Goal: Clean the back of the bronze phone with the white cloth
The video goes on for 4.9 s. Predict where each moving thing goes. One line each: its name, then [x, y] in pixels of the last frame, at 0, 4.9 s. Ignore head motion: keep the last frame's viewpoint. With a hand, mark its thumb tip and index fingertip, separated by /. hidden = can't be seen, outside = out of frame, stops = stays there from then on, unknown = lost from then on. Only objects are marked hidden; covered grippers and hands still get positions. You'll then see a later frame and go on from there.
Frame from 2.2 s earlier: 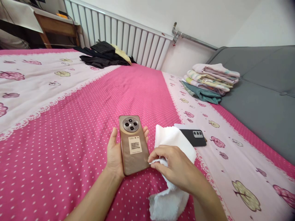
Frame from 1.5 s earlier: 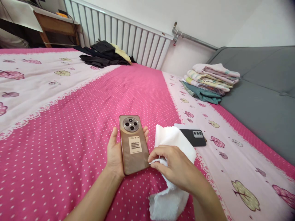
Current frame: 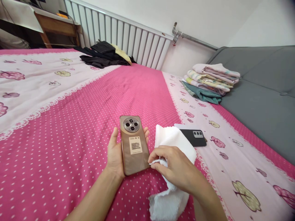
bronze phone: [134, 145] [143, 148]
white cleaning cloth: [172, 171] [179, 169]

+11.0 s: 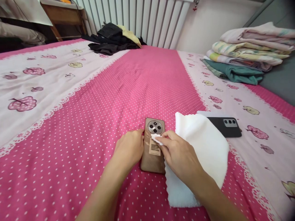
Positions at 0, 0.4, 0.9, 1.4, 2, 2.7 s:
left hand: [142, 136]/[146, 136] [144, 137]/[147, 138] [142, 137]/[145, 135] [144, 135]/[150, 133] [146, 141]/[155, 128] [145, 137]/[152, 136]
right hand: [163, 144]/[154, 142] [156, 143]/[150, 139] [151, 144]/[148, 138] [157, 139]/[153, 134] [163, 141]/[156, 141] [158, 142]/[152, 140]

